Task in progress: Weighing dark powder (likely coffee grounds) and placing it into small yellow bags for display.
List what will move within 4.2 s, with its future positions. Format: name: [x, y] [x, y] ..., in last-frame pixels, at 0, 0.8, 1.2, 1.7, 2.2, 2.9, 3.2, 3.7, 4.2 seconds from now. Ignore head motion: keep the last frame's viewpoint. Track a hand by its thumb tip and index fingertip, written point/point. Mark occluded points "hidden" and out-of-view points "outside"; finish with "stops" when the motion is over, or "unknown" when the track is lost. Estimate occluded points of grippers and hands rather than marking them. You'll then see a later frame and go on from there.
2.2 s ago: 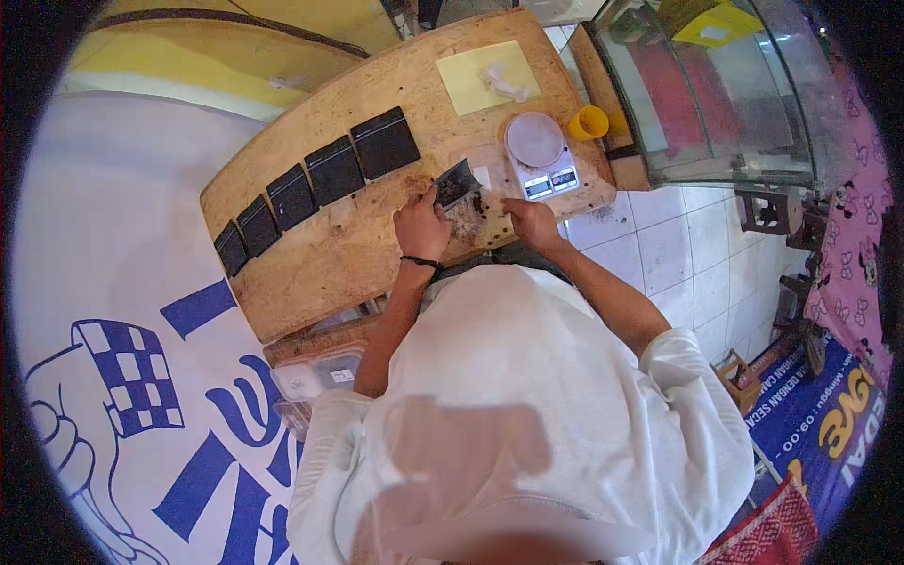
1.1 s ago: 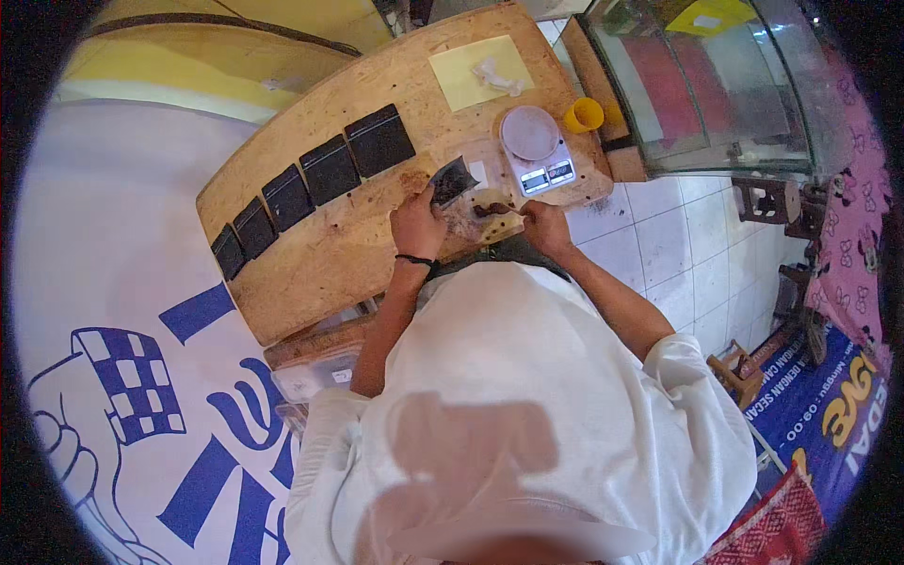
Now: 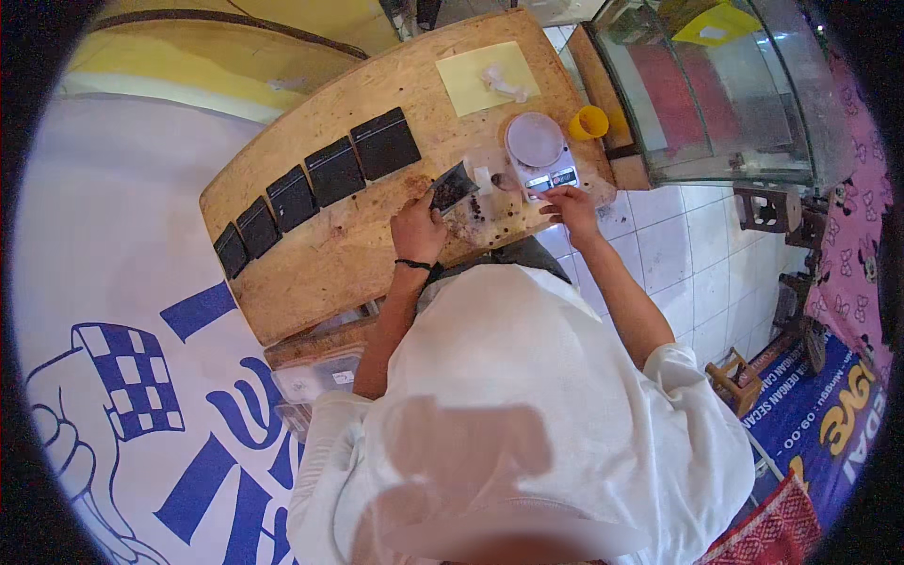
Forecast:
pink plastic spoon: [527, 191] [510, 181] [504, 213] [512, 217] [507, 218] [499, 221] [506, 217] [500, 185] [521, 184]
right hand: [552, 196]/[547, 194] [532, 194]/[522, 186] [523, 229]/[514, 221] [535, 230]/[526, 221] [523, 220]/[521, 217] [516, 218]/[514, 218] [527, 213]/[525, 214] [525, 190]/[520, 188] [542, 197]/[533, 190]

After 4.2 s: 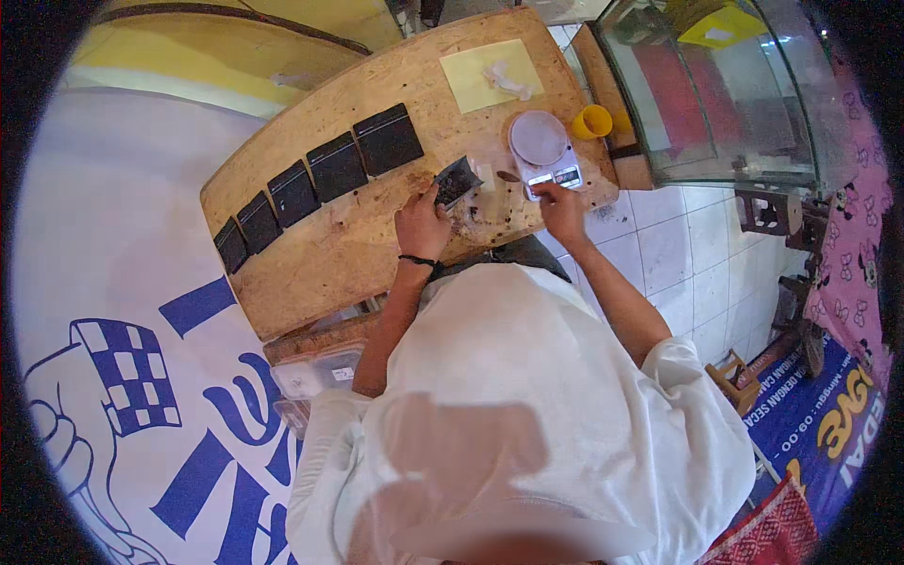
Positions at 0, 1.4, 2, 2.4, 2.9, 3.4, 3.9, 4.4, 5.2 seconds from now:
pink plastic spoon: [525, 182] [505, 225] [502, 223] [524, 206] [491, 184] [515, 200] [501, 174] [498, 168] hidden
left hand: [440, 207]/[435, 186] [446, 206]/[441, 186] [445, 207]/[440, 185] [435, 211]/[430, 189] [441, 207]/[436, 184] [429, 214]/[423, 191] [429, 215]/[424, 193] [416, 206]/[416, 185] [424, 184]/[436, 165]
right hand: [546, 195]/[537, 188] [518, 230]/[514, 226] [521, 220]/[516, 220] [548, 209]/[542, 208] [516, 190]/[512, 189] [533, 208]/[530, 205] [517, 180]/[515, 173] [517, 172]/[516, 163] [493, 188]/[495, 168]

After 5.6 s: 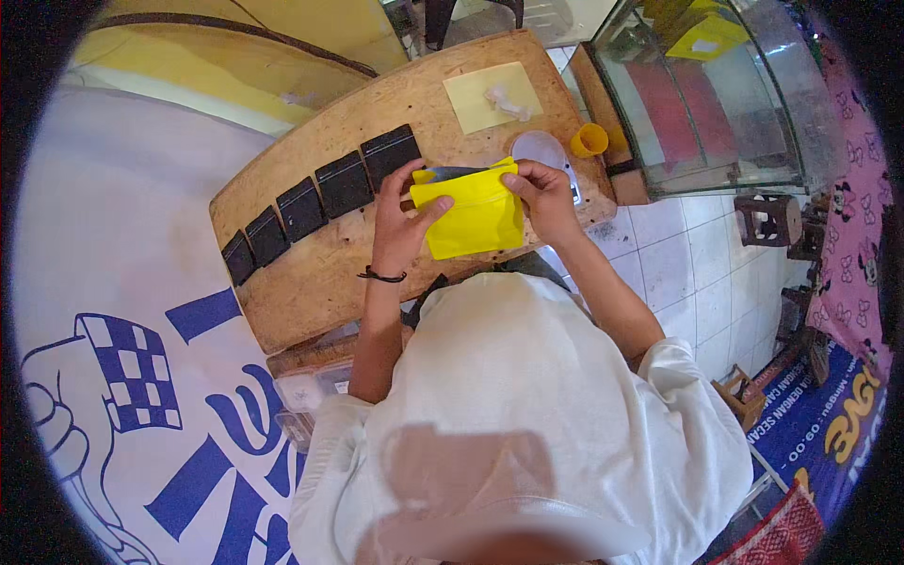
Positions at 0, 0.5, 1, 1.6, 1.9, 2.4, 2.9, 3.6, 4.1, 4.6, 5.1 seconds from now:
yellow zip pouch: [470, 212] [472, 203] [474, 208] [451, 193] [456, 191] [464, 195] [496, 193] [535, 143] [542, 149] stops
left hand: [442, 193]/[425, 165] [446, 192]/[442, 175] [464, 199]/[463, 186] [426, 189]/[422, 177] [432, 187]/[426, 173] [442, 190]/[440, 178] [482, 185]/[480, 171] [501, 157]/[490, 141] [506, 163]/[501, 149] stops
right hand: [502, 180]/[501, 182] [519, 162]/[522, 148] [502, 188]/[499, 179] [558, 215]/[559, 200] [549, 223]/[553, 200] [547, 219]/[554, 197] [544, 194]/[545, 183] [566, 160]/[569, 156] [564, 169]/[565, 163] [557, 174]/[555, 164] [568, 176]/[568, 163]

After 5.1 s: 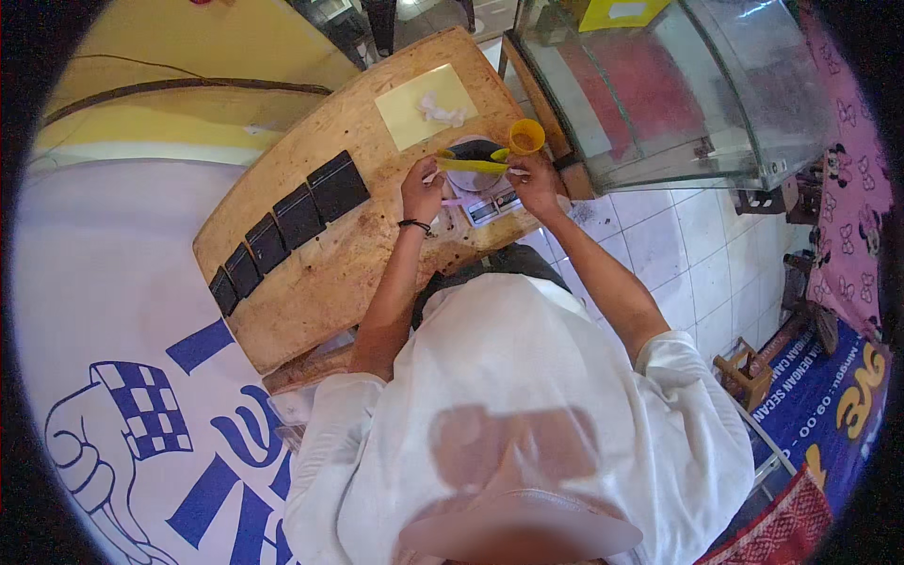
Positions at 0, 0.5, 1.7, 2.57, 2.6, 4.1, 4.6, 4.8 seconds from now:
yellow zip pouch: [472, 158] [473, 157] [473, 157] [462, 210] [461, 210] [414, 216] stops
left hand: [442, 175]/[434, 157] [450, 237]/[452, 224] [435, 195]/[426, 177] [444, 192]/[444, 181] [443, 192]/[443, 181] [384, 213]/[388, 206] stops
right hand: [510, 177]/[509, 163] [521, 217]/[522, 211] [517, 189]/[521, 173] [484, 191]/[482, 181] [482, 191]/[479, 181] [464, 121]/[471, 109] [473, 112]/[474, 112] [467, 112]/[466, 115]

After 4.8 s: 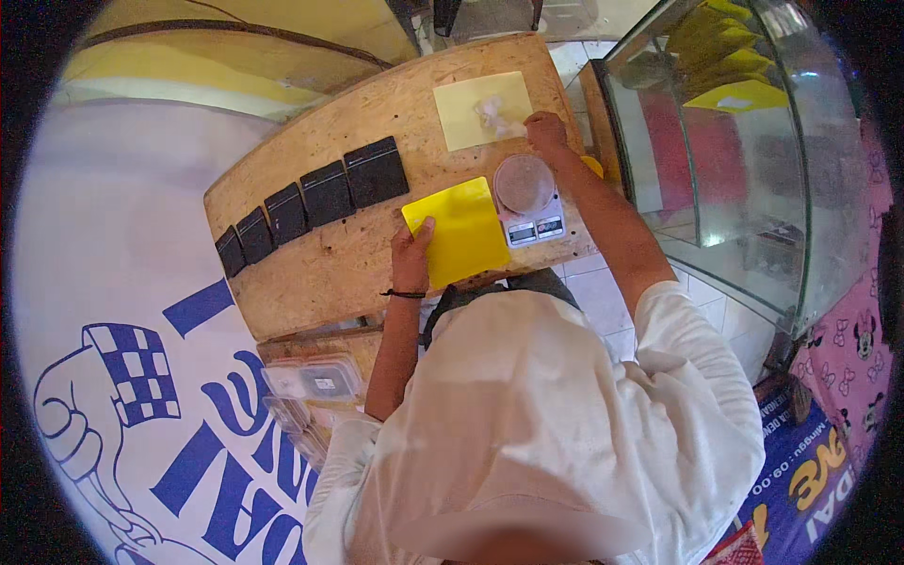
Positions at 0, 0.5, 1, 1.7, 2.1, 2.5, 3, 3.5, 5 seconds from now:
yellow zip pouch: [458, 232] [460, 240] [459, 236] [459, 233] [460, 229] [481, 219] [486, 229] [482, 221] [488, 220]
white sticker label: [514, 129] [514, 121] [512, 115] [526, 112] [511, 153] [507, 234] [508, 245] [498, 242] [498, 240]
left hand: [432, 222]/[437, 217] [434, 230]/[438, 223] [431, 226]/[437, 222] [432, 222]/[438, 217] [429, 216]/[438, 209] [454, 211]/[461, 196] [462, 216]/[471, 201] [455, 208]/[462, 194] [486, 241]/[463, 200]
right hand: [529, 121]/[526, 123] [523, 121]/[525, 120] [525, 119]/[518, 109] [532, 106]/[528, 103] [519, 151]/[513, 151] [513, 233]/[500, 222] [506, 243]/[513, 229] [496, 243]/[506, 227] [508, 237]/[524, 206]

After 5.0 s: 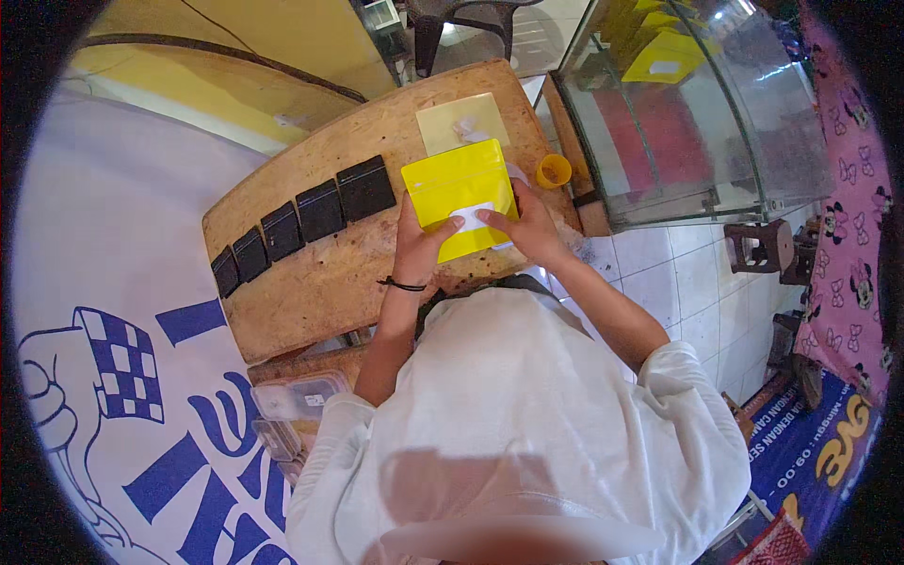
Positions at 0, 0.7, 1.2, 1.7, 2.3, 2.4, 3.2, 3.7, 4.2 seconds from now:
yellow zip pouch: [460, 198] [463, 195] [466, 195] [464, 194] [466, 203] [462, 209] [581, 292] [670, 364] [709, 348]
white sticker label: [472, 218] [472, 217] [474, 216] [472, 215] [472, 224] [469, 232] [571, 312] [657, 375] [699, 356]
left hand: [461, 219]/[437, 185] [469, 216]/[440, 174] [469, 212]/[441, 170] [461, 209]/[437, 172] [432, 197]/[436, 180] [423, 202]/[433, 187] [564, 261]/[573, 257] [672, 340]/[675, 338] [715, 323]/[715, 324]
right hand: [481, 214]/[493, 189] [479, 211]/[486, 179] [480, 211]/[483, 184] [483, 208]/[486, 182] [501, 197]/[493, 185] [505, 193]/[495, 186] [618, 304]/[608, 291] [687, 381]/[682, 370] [719, 368]/[714, 360]

